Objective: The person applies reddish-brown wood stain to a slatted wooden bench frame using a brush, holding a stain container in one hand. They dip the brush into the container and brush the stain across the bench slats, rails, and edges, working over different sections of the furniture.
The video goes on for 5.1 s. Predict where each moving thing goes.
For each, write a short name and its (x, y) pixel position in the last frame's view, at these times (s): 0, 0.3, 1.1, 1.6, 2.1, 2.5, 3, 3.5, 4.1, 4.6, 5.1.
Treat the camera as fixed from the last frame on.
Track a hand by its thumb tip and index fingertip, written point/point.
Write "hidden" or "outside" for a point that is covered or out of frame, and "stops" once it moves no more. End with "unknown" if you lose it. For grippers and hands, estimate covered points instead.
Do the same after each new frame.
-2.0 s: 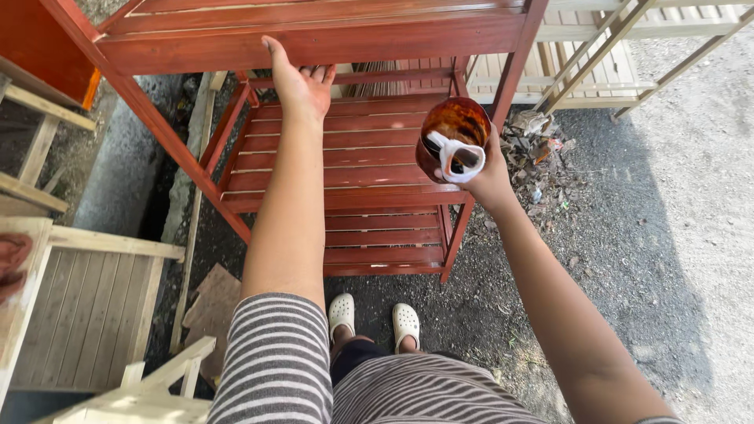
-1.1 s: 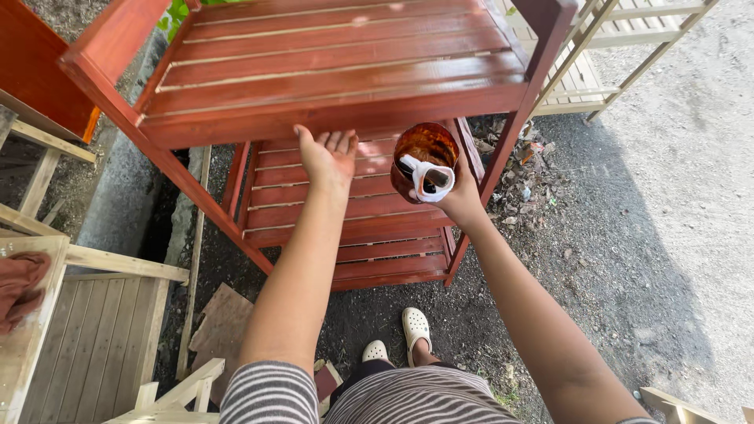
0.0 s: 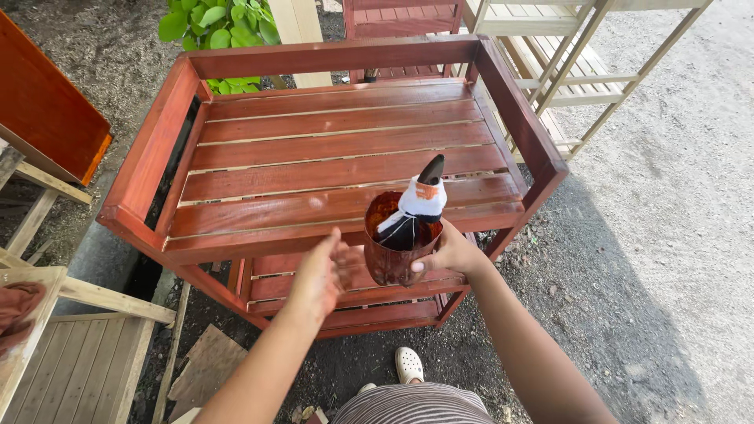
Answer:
cut plastic bottle stain container: (401, 238) (370, 192) (412, 167) (424, 165) (426, 154) (438, 152) (440, 157) (446, 147) (445, 164) (430, 144) (452, 122)
paintbrush with cloth-wrapped handle: (418, 205) (393, 192) (411, 168) (428, 162) (421, 158) (424, 169) (435, 152) (440, 146) (435, 148) (426, 111) (377, 70)
left hand: (330, 230)/(345, 245) (379, 198)/(363, 162) (402, 180)/(408, 165) (421, 173)/(424, 160) (411, 165)/(433, 144) (420, 173)/(433, 164) (427, 150)/(438, 141) (434, 148)/(443, 140) (437, 175)/(434, 157) (431, 134)/(425, 105) (384, 66)/(377, 63)
right hand: (416, 267)/(403, 219) (377, 234)/(375, 178) (401, 205)/(411, 137) (410, 199)/(427, 135) (413, 189)/(433, 128) (416, 189)/(441, 124) (422, 192)/(449, 121) (441, 187)/(448, 119) (446, 189)/(449, 132) (423, 170)/(435, 118) (434, 142)/(468, 112)

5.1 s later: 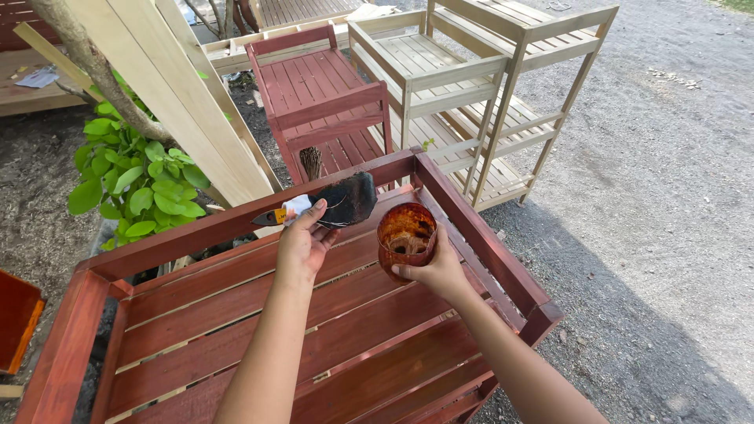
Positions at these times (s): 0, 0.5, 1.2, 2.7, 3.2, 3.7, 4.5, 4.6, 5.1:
cut plastic bottle stain container: (406, 240) (425, 249) (400, 249) (253, 288) (225, 295) (220, 296) (204, 309) (191, 321) (144, 389)
paintbrush with cloth-wrapped handle: (316, 207) (375, 132) (354, 138) (84, 225) (10, 234) (52, 223) (19, 263) (15, 273) outside
left hand: (321, 204)/(313, 199) (390, 136)/(378, 133) (365, 147)/(353, 139) (96, 232)/(78, 228) (21, 238)/outside (75, 231)/(47, 225) (48, 276)/(26, 259) (39, 291)/(20, 271) outside
right hand: (394, 268)/(419, 223) (413, 280)/(438, 231) (390, 282)/(412, 229) (251, 327)/(262, 260) (221, 334)/(233, 266) (217, 337)/(228, 270) (203, 351)/(211, 281) (193, 364)/(197, 292) outside/(147, 352)

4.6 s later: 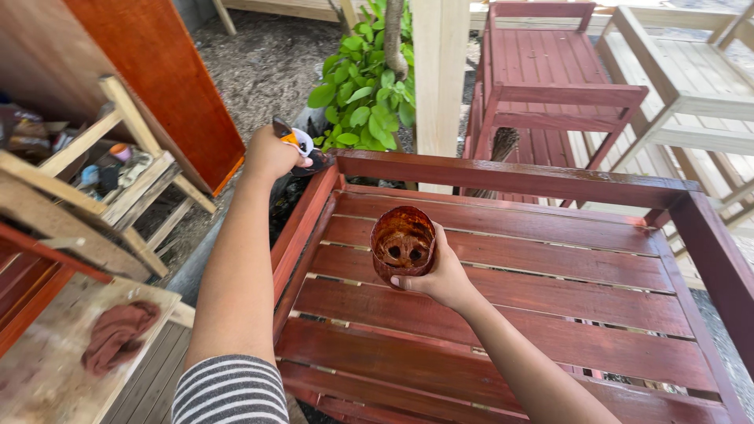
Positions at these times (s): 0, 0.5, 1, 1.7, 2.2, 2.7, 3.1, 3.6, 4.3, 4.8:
cut plastic bottle stain container: (403, 245) (360, 279) (324, 330) (305, 369) (313, 361) (302, 366) (302, 361) (346, 305) (387, 270) (428, 235)
paintbrush with cloth-wrapped handle: (300, 144) (255, 195) (180, 276) (104, 364) (166, 319) (152, 341) (151, 344) (242, 392) (284, 327) (330, 224)
left hand: (307, 164)/(302, 143) (259, 220)/(259, 195) (189, 307)/(182, 273) (136, 388)/(118, 352) (181, 342)/(168, 313) (166, 356)/(152, 328) (171, 360)/(159, 332) (237, 408)/(250, 392) (290, 338)/(288, 334) (340, 228)/(337, 225)
right hand: (393, 280)/(414, 223) (357, 322)/(369, 251) (325, 378)/(329, 296) (311, 423)/(309, 329) (316, 416)/(318, 321) (303, 419)/(305, 325) (302, 415)/(305, 319) (340, 348)/(356, 274) (383, 308)/(395, 246) (420, 266)/(437, 213)

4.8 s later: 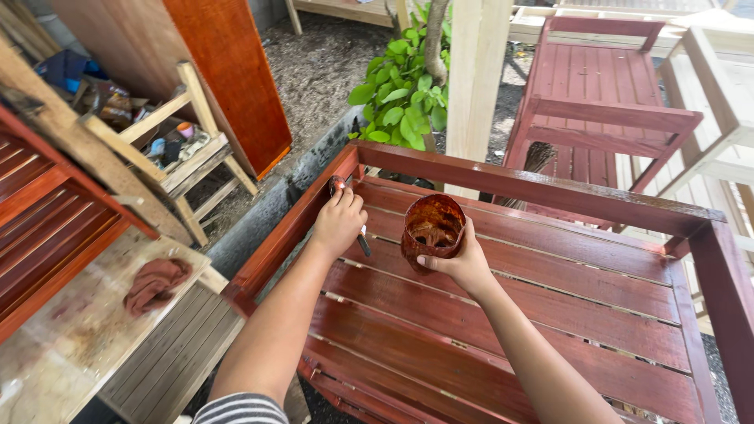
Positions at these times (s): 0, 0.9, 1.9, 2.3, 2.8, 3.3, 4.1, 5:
cut plastic bottle stain container: (434, 232) (434, 242) (395, 286) (422, 256) (460, 249) (486, 252) (491, 247) (530, 255)
paintbrush with cloth-wrapped handle: (348, 212) (339, 224) (282, 303) (346, 213) (384, 178) (371, 194) (361, 194) (393, 176)
left hand: (356, 217)/(354, 214) (342, 225)/(339, 227) (288, 309)/(289, 308) (354, 218)/(351, 217) (390, 183)/(389, 180) (383, 190)/(369, 184) (348, 192)/(356, 181) (387, 169)/(401, 168)
right hand: (420, 258)/(446, 213) (420, 269)/(446, 221) (388, 324)/(404, 261) (409, 287)/(433, 232) (444, 276)/(478, 229) (466, 277)/(504, 234) (473, 273)/(509, 229) (508, 278)/(550, 236)

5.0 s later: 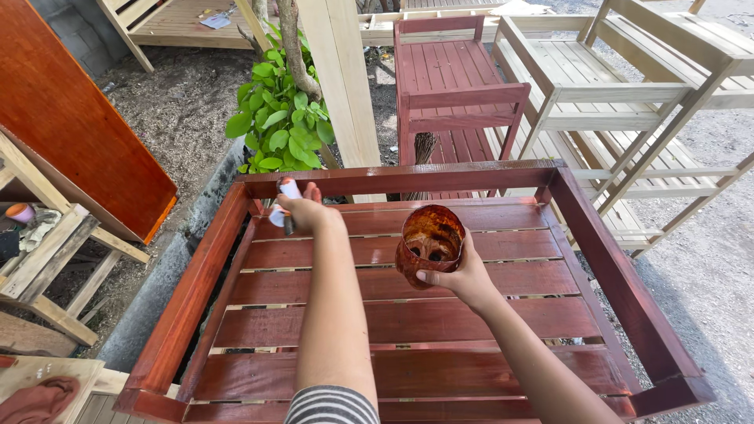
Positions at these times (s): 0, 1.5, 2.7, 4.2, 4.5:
cut plastic bottle stain container: (431, 245) (577, 295) (478, 257) (570, 301) (581, 313)
paintbrush with cloth-wrapped handle: (286, 204) (508, 189) (361, 194) (486, 197) (516, 194)
left hand: (277, 200)/(292, 194) (510, 177)/(513, 180) (351, 181)/(351, 188) (483, 183)/(484, 187) (525, 182)/(520, 185)
right hand: (419, 273)/(443, 222) (548, 317)/(603, 280) (457, 284)/(494, 247) (542, 327)/(596, 285) (553, 338)/(606, 295)

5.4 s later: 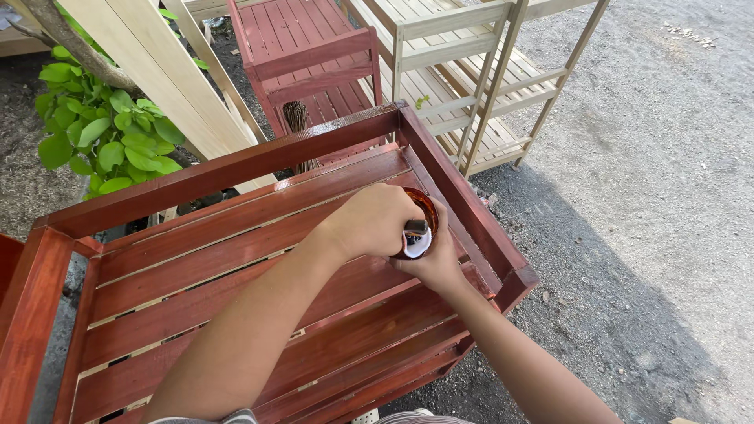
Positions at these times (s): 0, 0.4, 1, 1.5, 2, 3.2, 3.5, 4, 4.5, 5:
cut plastic bottle stain container: (413, 224) (419, 230) (424, 221) (433, 243) (480, 286) outside outside (576, 411) (508, 358) (489, 323)
paintbrush with cloth-wrapped handle: (415, 236) (421, 241) (319, 162) (373, 153) (387, 138) (497, 277) (506, 290) (496, 243) (419, 167) (389, 149)
left hand: (398, 239)/(407, 237) (408, 242)/(416, 238) (318, 159)/(321, 155) (362, 138)/(369, 142) (379, 123)/(389, 132) (506, 262)/(499, 260) (520, 279)/(515, 279) (503, 222)/(501, 226) (421, 150)/(419, 155) (380, 131)/(383, 142)
right hand: (387, 258)/(421, 197) (397, 264)/(427, 202) (405, 252)/(438, 203) (406, 274)/(457, 222) (448, 313)/(511, 269) outside/(617, 416) outside outside/(610, 399) (475, 397)/(544, 334) (455, 360)/(519, 302)

